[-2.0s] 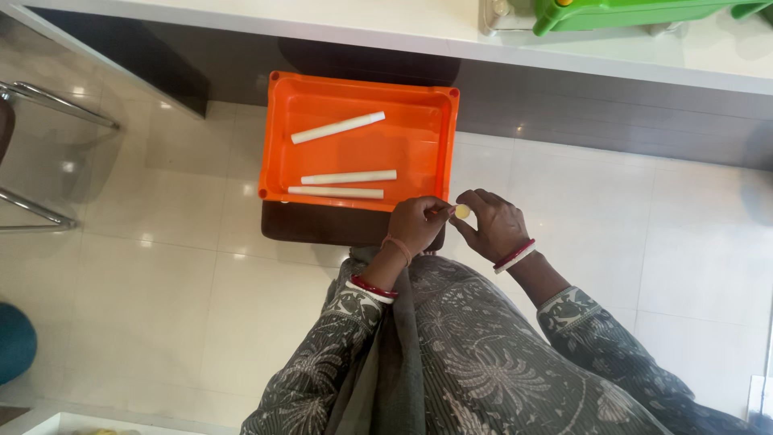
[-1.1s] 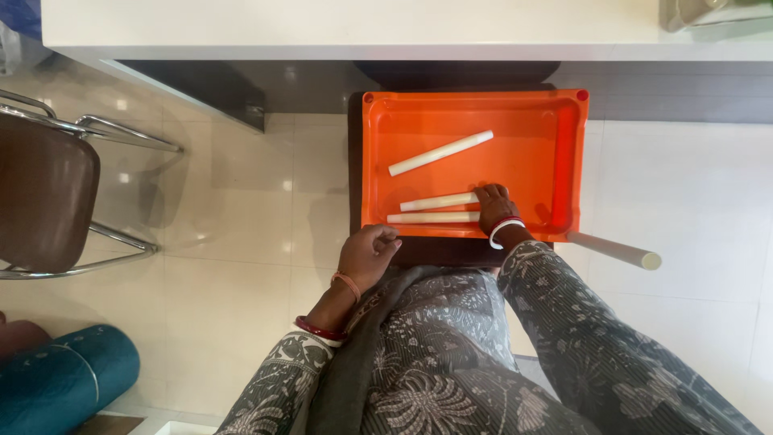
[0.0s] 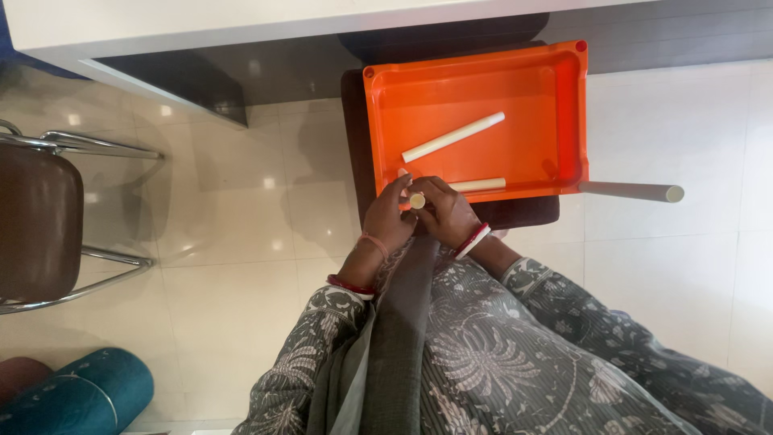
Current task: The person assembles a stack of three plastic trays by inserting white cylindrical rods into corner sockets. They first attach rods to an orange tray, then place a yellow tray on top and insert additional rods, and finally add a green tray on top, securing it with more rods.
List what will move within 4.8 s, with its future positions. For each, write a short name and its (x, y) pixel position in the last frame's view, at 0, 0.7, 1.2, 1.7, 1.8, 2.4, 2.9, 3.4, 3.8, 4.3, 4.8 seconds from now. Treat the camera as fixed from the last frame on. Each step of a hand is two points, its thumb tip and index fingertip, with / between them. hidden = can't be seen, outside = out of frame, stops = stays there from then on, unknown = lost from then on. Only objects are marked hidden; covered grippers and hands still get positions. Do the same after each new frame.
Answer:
white cylindrical rod: (414, 199) (382, 205) (382, 209) (375, 217) (374, 216) (378, 209) (377, 219) (380, 217) (375, 219) (378, 223) (382, 226)
white cylindrical rod: (469, 186) (469, 186) (469, 186) (469, 186) (469, 186) (469, 186) (469, 186) (469, 186) (448, 192) (444, 178) (375, 88)
left hand: (416, 212)/(411, 176) (389, 210)/(381, 188) (384, 218)/(379, 194) (385, 217)/(366, 179) (386, 217)/(367, 180) (382, 222)/(375, 191) (390, 223)/(372, 189) (392, 224)/(381, 205) (386, 218)/(378, 204) (400, 202)/(393, 188) (401, 122)/(391, 72)
right hand: (417, 208)/(411, 187) (384, 217)/(378, 195) (378, 220)/(379, 204) (378, 226)/(358, 208) (376, 225)/(359, 205) (378, 222)/(372, 195) (387, 219)/(368, 213) (445, 187)/(444, 174) (477, 189)/(485, 170) (463, 174)/(474, 166) (401, 98)/(396, 83)

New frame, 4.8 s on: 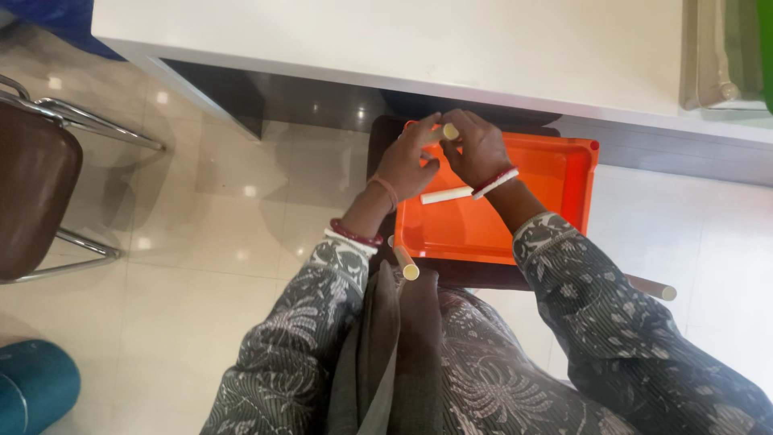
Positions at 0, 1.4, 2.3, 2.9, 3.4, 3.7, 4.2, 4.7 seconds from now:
white cylindrical rod: (647, 286) (647, 286) (647, 286) (647, 286) (647, 286) (647, 286) (647, 286) (663, 291)
white cylindrical rod: (444, 130) (427, 100) (428, 90) (440, 95) stops
white cylindrical rod: (459, 193) (459, 193) (459, 193) (480, 187) (480, 195) (559, 187) (756, 162) (717, 130)
left hand: (438, 161)/(439, 114) (428, 97)/(424, 79) (445, 131)/(446, 96) (480, 171)/(467, 126) (473, 202)/(424, 213) (543, 180)/(529, 176) (675, 205)/(659, 153) (655, 302)/(654, 292)
right hand: (444, 140)/(444, 126) (432, 105)/(443, 94) (497, 204)/(507, 183) (516, 211)/(504, 189) (528, 228)/(518, 217) (571, 227)/(558, 187) (708, 173)/(718, 150) (703, 131)/(716, 114)

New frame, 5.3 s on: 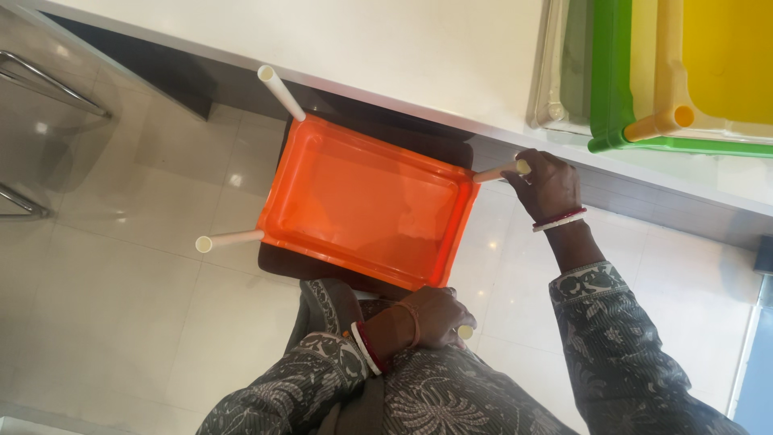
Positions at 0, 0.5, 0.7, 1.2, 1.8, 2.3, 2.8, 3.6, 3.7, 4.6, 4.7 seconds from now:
white cylindrical rod: (460, 326) (460, 324) (460, 323) (449, 311) (480, 313) hidden hidden hidden hidden hidden hidden
left hand: (463, 351)/(471, 328) (463, 347)/(471, 327) (465, 345)/(472, 326) (453, 316)/(453, 295) (479, 276)/(478, 254) (725, 116)/(739, 42) outside outside outside outside outside
right hand: (503, 174)/(518, 162) (510, 176)/(515, 164) (508, 175)/(516, 161) (511, 211)/(528, 189) (718, 136)/(733, 131) outside outside (680, 32)/(673, 9) (685, 17)/outside outside outside

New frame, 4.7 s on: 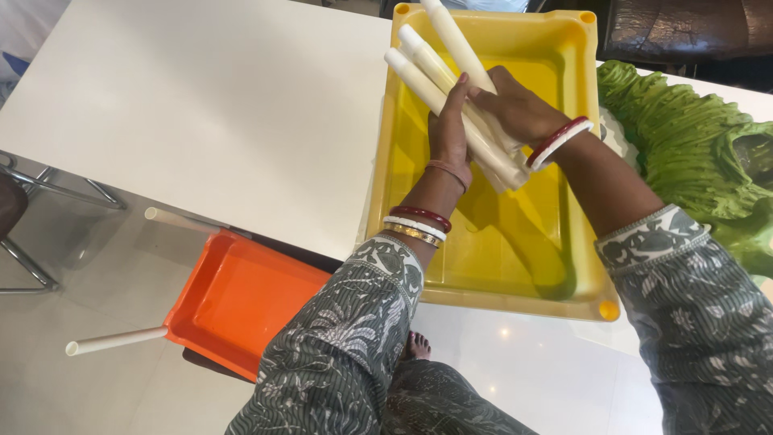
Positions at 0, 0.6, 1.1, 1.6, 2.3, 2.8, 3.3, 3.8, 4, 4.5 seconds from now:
bunch of white rods: (459, 103) (342, 121) (322, 169) (337, 159) (327, 156) (335, 161) stops
yellow plastic tray: (492, 167) (492, 167) (492, 167) (492, 167) (492, 167) (486, 144) (496, 150) (502, 149) (505, 150) (512, 141)
left hand: (464, 78)/(470, 84) (340, 78)/(314, 51) (309, 146)/(315, 142) (326, 153)/(322, 146) (316, 165)/(309, 157) (387, 143)/(379, 123) (425, 179)/(419, 137) (423, 186)/(417, 141) (423, 188)/(420, 140) (427, 174)/(432, 123)
right hand: (472, 91)/(478, 91) (348, 134)/(366, 73) (317, 183)/(340, 157) (337, 177)/(359, 151) (458, 237)/(477, 231) (507, 247)/(516, 246) (510, 253)/(511, 248) (540, 249)/(540, 249) (538, 259)/(544, 253) (558, 249)/(563, 237)

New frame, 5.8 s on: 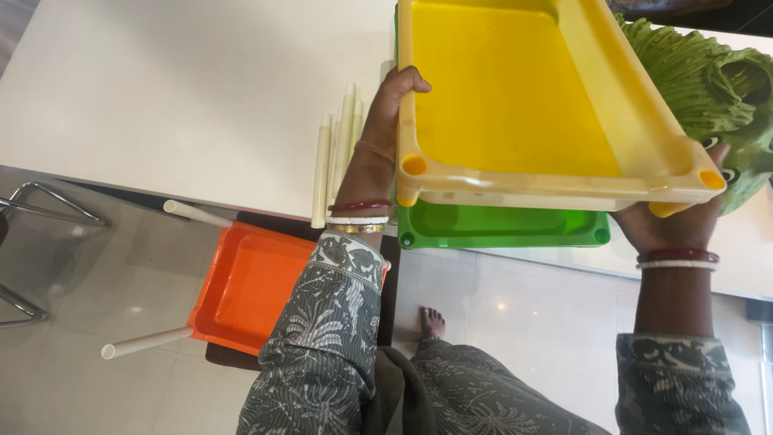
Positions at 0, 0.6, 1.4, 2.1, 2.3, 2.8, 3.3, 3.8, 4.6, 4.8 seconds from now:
yellow plastic tray: (519, 85) (510, 42) (472, 84) (489, 40) (461, 44) (301, 200) (229, 337) (258, 370) (262, 264) (258, 260)
left hand: (423, 83)/(441, 72) (409, 66)/(426, 48) (370, 116)/(389, 110) (367, 103)/(381, 84) (336, 134)/(334, 87) (276, 290)/(229, 220) (280, 405)/(220, 367) (263, 425)/(280, 378) (235, 373)/(246, 359) outside/(145, 417)
right hand: (718, 146)/(648, 114) (650, 13)/(592, 29) outside outside (653, 12)/(571, 31) (544, 221)/(503, 181) (439, 294)/(420, 264) (405, 310)/(402, 269) (385, 282)/(388, 246) (389, 282)/(386, 251)

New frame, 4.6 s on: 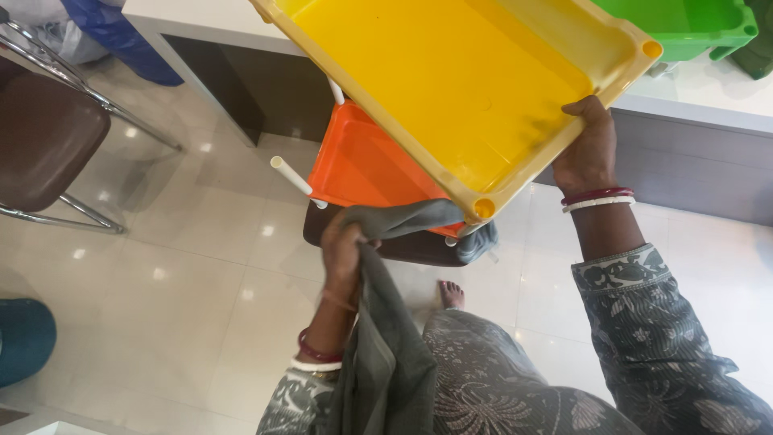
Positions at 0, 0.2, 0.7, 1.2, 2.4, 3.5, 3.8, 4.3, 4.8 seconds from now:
yellow plastic tray: (447, 66) (439, 67) (438, 114) (452, 150) (426, 127) (429, 121) (429, 125) (430, 127) (452, 126)
left hand: (359, 230)/(370, 217) (249, 287)/(263, 268) (307, 195)/(289, 180) (305, 138)/(301, 131) (302, 130)/(308, 109) (317, 123)/(317, 105) (317, 126)/(320, 111) (318, 131)/(320, 115) (294, 161)/(313, 160)
right hand: (572, 106)/(565, 76) (569, 112)/(557, 87) (566, 150)/(555, 124) (576, 186)/(560, 163) (545, 197)/(549, 165) (540, 180)/(544, 155) (538, 179)/(540, 156) (538, 177)/(540, 158) (526, 209)/(562, 206)

